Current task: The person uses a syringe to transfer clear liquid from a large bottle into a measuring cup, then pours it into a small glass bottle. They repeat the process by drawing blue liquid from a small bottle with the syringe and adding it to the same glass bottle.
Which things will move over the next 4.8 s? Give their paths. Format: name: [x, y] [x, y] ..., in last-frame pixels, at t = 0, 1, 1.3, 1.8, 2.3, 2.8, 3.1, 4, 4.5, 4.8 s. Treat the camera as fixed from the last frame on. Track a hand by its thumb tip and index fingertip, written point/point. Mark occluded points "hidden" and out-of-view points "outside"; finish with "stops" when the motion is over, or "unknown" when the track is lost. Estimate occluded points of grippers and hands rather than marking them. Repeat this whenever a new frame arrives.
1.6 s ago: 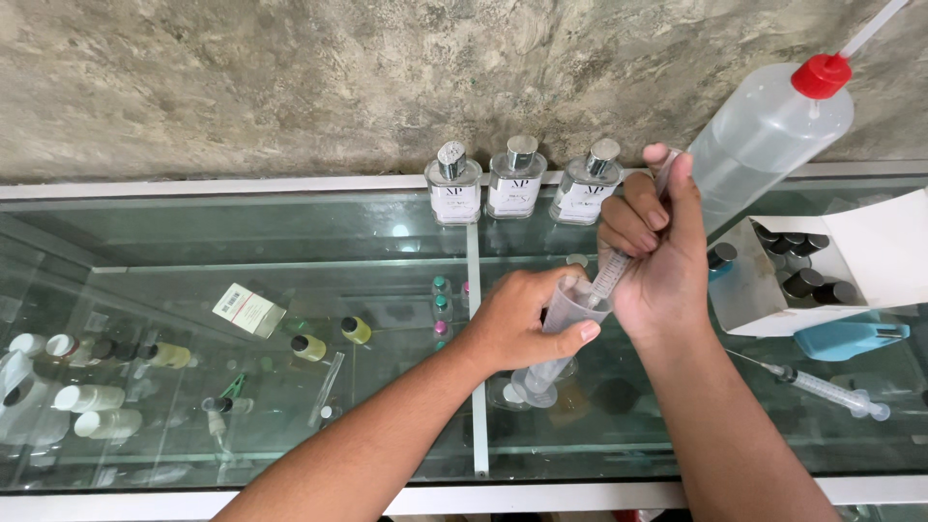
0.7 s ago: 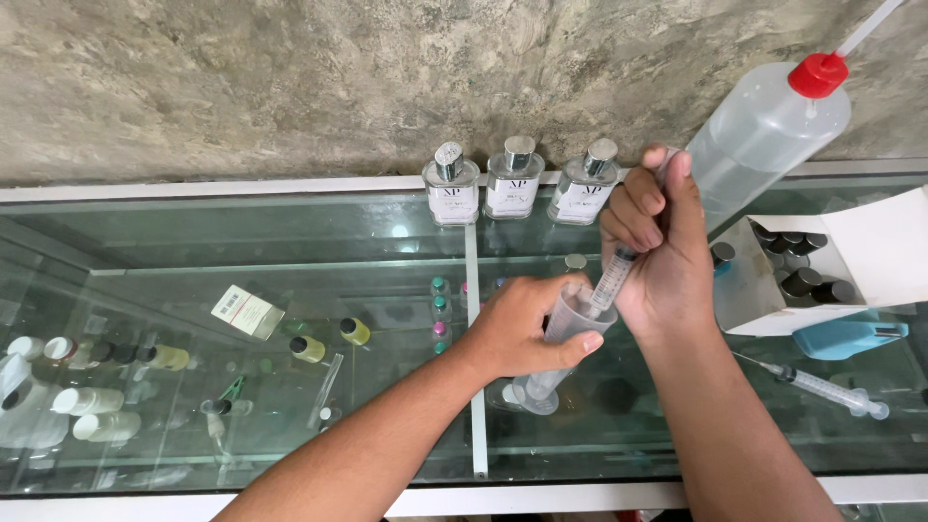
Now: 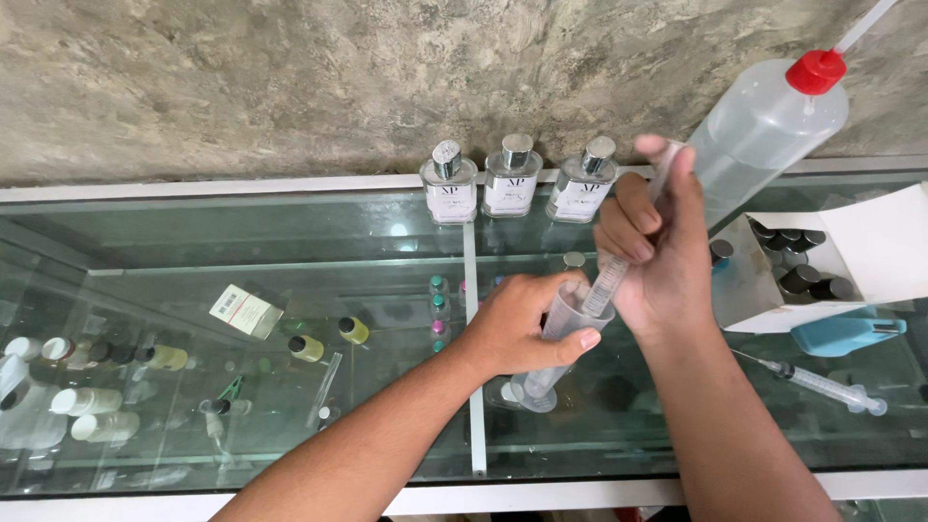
clear plastic syringe with needle: [619, 261] [619, 238] [634, 242] [645, 245] [647, 246] [642, 252] [641, 254] outside [674, 403] [680, 360]
translucent plastic measuring cylinder: [560, 338] [555, 333] [558, 337] [559, 339] [558, 339] [559, 340] [558, 339] [553, 301] stops
left hand: [593, 332]/[583, 305] [587, 322]/[577, 304] [589, 331]/[582, 307] [591, 336]/[584, 307] [591, 338]/[582, 309] [591, 341]/[580, 310] [592, 338]/[578, 312] [571, 360]/[536, 283] [665, 378]/[645, 352] [691, 318]/[717, 365]
right hand: [692, 155]/[645, 149] [684, 160]/[649, 101] [707, 155]/[709, 99] [754, 153]/[709, 161] [711, 170]/[705, 180] [682, 198]/[709, 185] [684, 200]/[700, 177] outside [690, 439]/[691, 422] [678, 414]/[669, 474]

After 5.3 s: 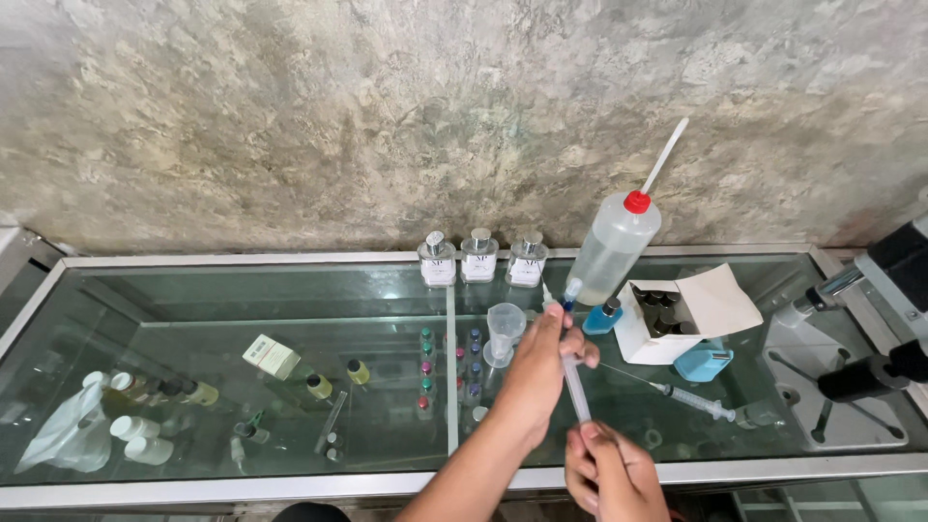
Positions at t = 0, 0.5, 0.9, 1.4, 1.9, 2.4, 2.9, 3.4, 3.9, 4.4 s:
clear plastic syringe with needle: [568, 362] [570, 355] [557, 349] [557, 351] [590, 387] [589, 390] [588, 387] [599, 403] [676, 412] [668, 410]
left hand: [552, 307]/[581, 330] [559, 301]/[582, 327] [549, 303]/[578, 324] [545, 296]/[566, 325] [595, 353]/[614, 384] [595, 374]/[612, 409] [596, 354]/[617, 383] [592, 384]/[620, 385] [484, 437]/[481, 398] [489, 445]/[464, 400]
right hand: [583, 422]/[576, 452] [589, 419]/[582, 452] [573, 393]/[567, 426] [569, 422]/[558, 455] [603, 437]/[586, 472] [597, 440]/[582, 403] [599, 439]/[584, 479] [612, 437]/[589, 452] [713, 443]/[712, 427] [718, 376]/[712, 361]

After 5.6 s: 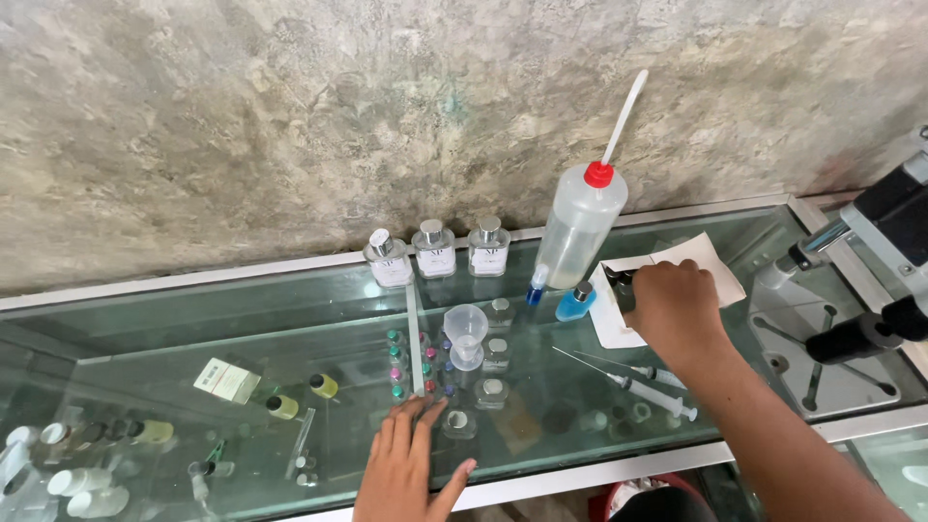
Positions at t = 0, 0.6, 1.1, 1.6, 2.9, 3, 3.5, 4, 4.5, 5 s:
black spray cap with dip tube: hidden hidden hidden hidden [525, 356] [525, 358] [516, 355] [509, 361] [495, 366] [490, 380]
left hand: [472, 458]/[443, 403] [472, 458]/[442, 405] [470, 460]/[442, 405] [469, 460]/[442, 406] [450, 353]/[424, 316] [426, 360]/[409, 335] [511, 376]/[513, 350] [506, 370]/[507, 345] [509, 371]/[495, 353] [501, 378]/[510, 353]
right hand: [642, 315]/[655, 310] [646, 318]/[651, 318] [638, 315]/[647, 306] [642, 314]/[662, 316] [516, 384]/[536, 370] [516, 385]/[528, 358] [509, 376]/[513, 369] [493, 389]/[495, 358] [496, 387]/[500, 362] [488, 387]/[500, 366]

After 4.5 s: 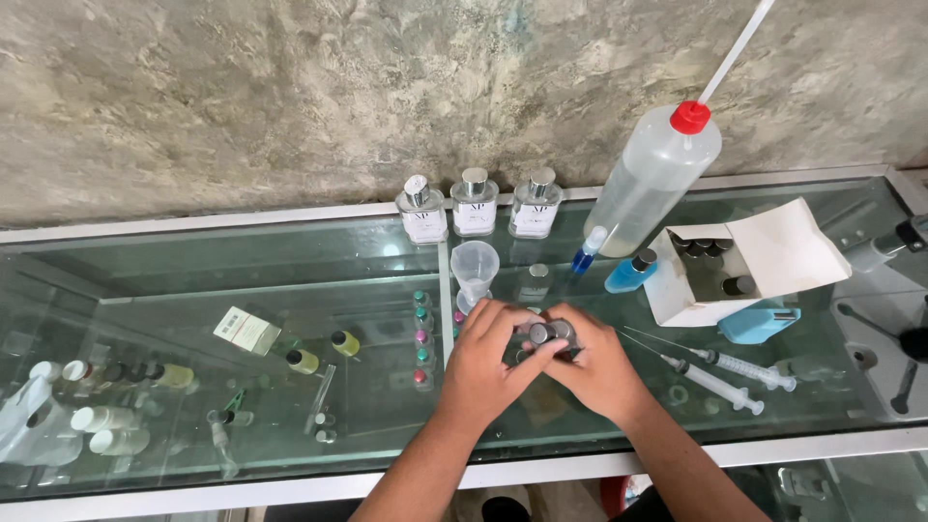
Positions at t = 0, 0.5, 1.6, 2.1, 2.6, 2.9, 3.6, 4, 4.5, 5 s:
translucent plastic measuring cylinder: [474, 276] [474, 276] [474, 276] [474, 276] [473, 272] [480, 244] [466, 238] [474, 233] stops
small clear glass bottle: [560, 341] [561, 344] [543, 277] [527, 255] [529, 251] [530, 248] [511, 261] [516, 253] stops
black spray cap with dip tube: [538, 335] [533, 350] [474, 382] [482, 363] stops
left hand: [557, 341]/[543, 320] [548, 348]/[563, 321] [496, 399]/[501, 369] [486, 385]/[482, 354] [475, 303]/[439, 262] [486, 274]/[470, 238] [485, 257]/[459, 218] [483, 253]/[476, 206] [476, 245]/[480, 199] [473, 242]/[488, 205]
right hand: [533, 357]/[540, 331] [526, 357]/[541, 335] [512, 282]/[530, 274] [497, 257]/[512, 254] [498, 259]/[514, 252] [498, 258]/[514, 248] [481, 275]/[502, 260] [484, 264]/[500, 255] stops

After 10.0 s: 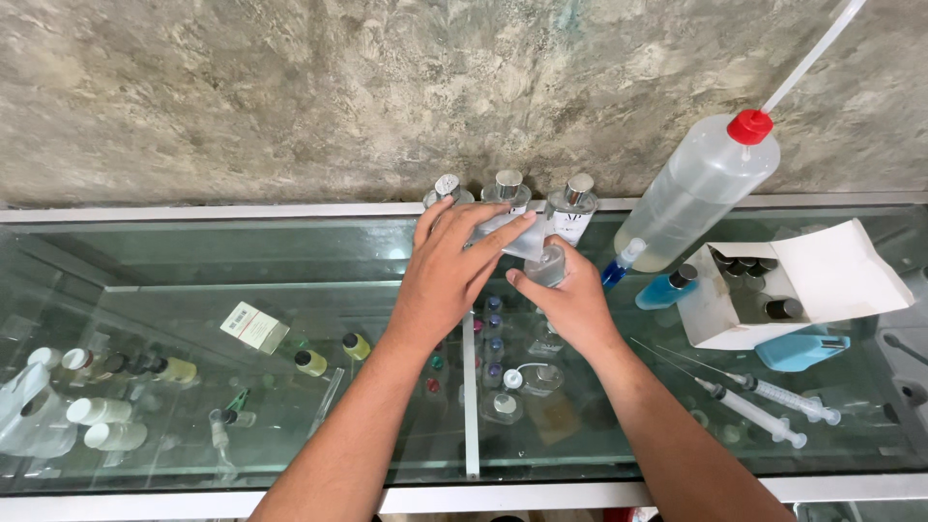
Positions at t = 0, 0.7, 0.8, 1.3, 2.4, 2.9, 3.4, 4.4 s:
translucent plastic measuring cylinder: [503, 232] [503, 233] [504, 233] [504, 233] [505, 236] [488, 222] [483, 227] [527, 226]
small clear glass bottle: [545, 267] [546, 267] [546, 267] [544, 266] [540, 268] [533, 274] [525, 299] [524, 309]
left hand: [499, 249]/[531, 214] [498, 252]/[531, 216] [498, 253]/[531, 217] [496, 253]/[531, 218] [487, 244]/[542, 224] [498, 242]/[472, 182] [498, 245]/[464, 196] [518, 263]/[478, 203]
right hand: [511, 276]/[539, 275] [511, 277]/[540, 275] [513, 274]/[539, 275] [512, 277]/[540, 276] [503, 279]/[517, 253] [523, 281]/[519, 253] [517, 311]/[517, 279] [534, 256]/[531, 185]

